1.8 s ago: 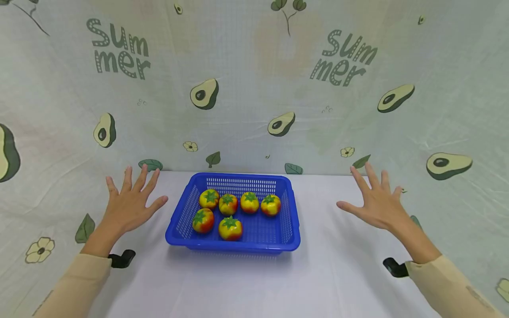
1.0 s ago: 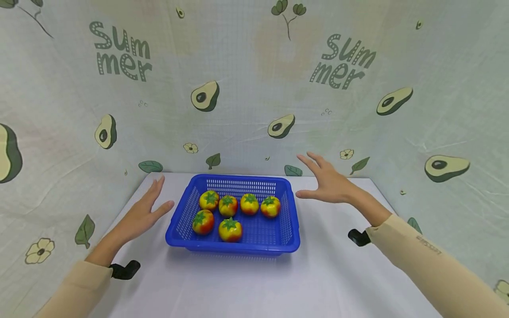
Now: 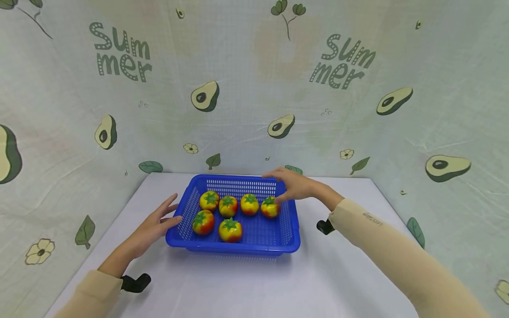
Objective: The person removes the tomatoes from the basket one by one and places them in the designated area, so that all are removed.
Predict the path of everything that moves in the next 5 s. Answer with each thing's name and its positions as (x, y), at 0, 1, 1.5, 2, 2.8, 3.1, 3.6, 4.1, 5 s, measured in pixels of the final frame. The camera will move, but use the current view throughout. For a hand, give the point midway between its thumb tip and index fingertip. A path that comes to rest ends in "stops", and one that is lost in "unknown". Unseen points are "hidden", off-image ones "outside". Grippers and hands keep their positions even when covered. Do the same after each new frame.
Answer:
yellow-red tomato: (270, 208) (270, 208) (269, 207) (268, 205) (295, 178) (311, 179) (315, 188) (312, 194) (312, 197)
right hand: (270, 190) (266, 207) (267, 212) (266, 210) (294, 180) (309, 181) (314, 190) (310, 196) (310, 198)

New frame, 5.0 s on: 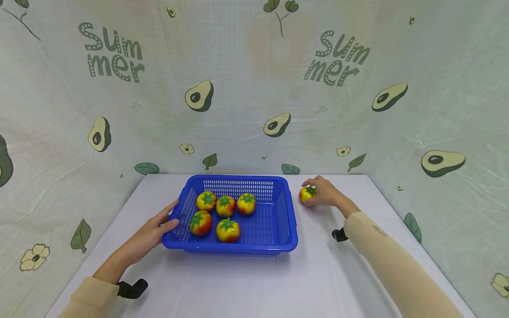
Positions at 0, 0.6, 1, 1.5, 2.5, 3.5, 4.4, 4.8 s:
right hand: (307, 196) (307, 184) (292, 177) (270, 175) (244, 191) (241, 202) (245, 206) (251, 199)

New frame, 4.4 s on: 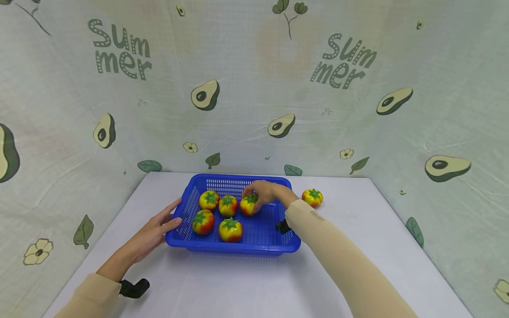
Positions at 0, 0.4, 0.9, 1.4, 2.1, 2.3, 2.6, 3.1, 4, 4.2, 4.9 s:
yellow-red tomato: (250, 205) (256, 198) (262, 188) (284, 177) (327, 179) (334, 181) (339, 186) (339, 196) (339, 200) stops
right hand: (248, 206) (254, 200) (260, 190) (284, 178) (327, 180) (334, 183) (339, 187) (339, 196) (340, 199) (340, 198) (312, 178)

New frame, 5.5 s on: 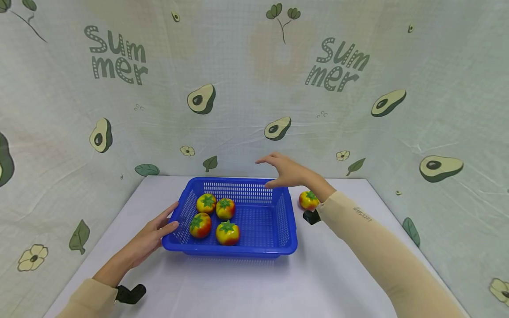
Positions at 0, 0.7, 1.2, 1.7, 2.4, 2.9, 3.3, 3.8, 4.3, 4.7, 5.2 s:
yellow-red tomato: (226, 209) (226, 209) (226, 209) (226, 209) (225, 208) (231, 201) (242, 189) (272, 175) (312, 171) (338, 172) (359, 179)
right hand: (262, 176) (234, 189) (229, 198) (225, 204) (223, 210) (228, 203) (239, 191) (272, 176) (314, 171) (340, 172) (362, 179)

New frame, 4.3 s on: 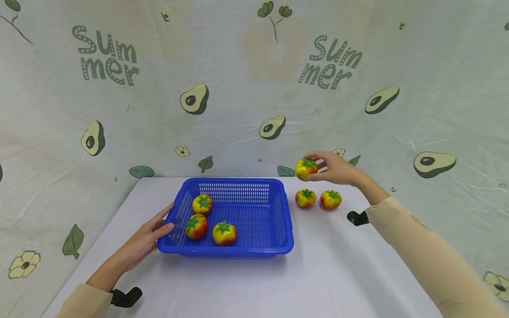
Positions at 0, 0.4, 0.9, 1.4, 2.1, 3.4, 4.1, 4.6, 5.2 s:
yellow-red tomato: (306, 170) (333, 170) (354, 177) (360, 187) (358, 197) (353, 199) stops
right hand: (309, 169) (335, 170) (357, 177) (364, 187) (362, 196) (340, 176) (290, 169) (260, 176) (237, 186)

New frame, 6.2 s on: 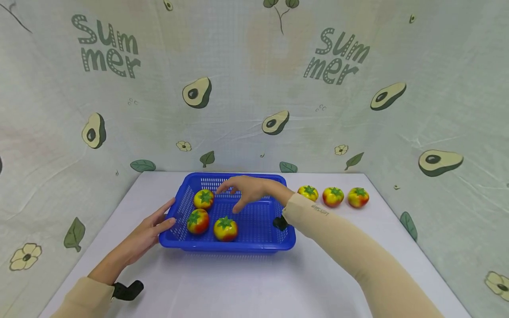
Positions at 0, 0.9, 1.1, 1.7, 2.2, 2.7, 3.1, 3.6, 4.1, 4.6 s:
yellow-red tomato: (226, 229) (226, 229) (226, 229) (225, 230) (235, 213) (264, 193) (287, 187) (307, 193) (316, 200) (316, 209)
right hand: (224, 205) (221, 224) (222, 228) (223, 232) (233, 216) (263, 193) (288, 188) (308, 193) (318, 201) (318, 210)

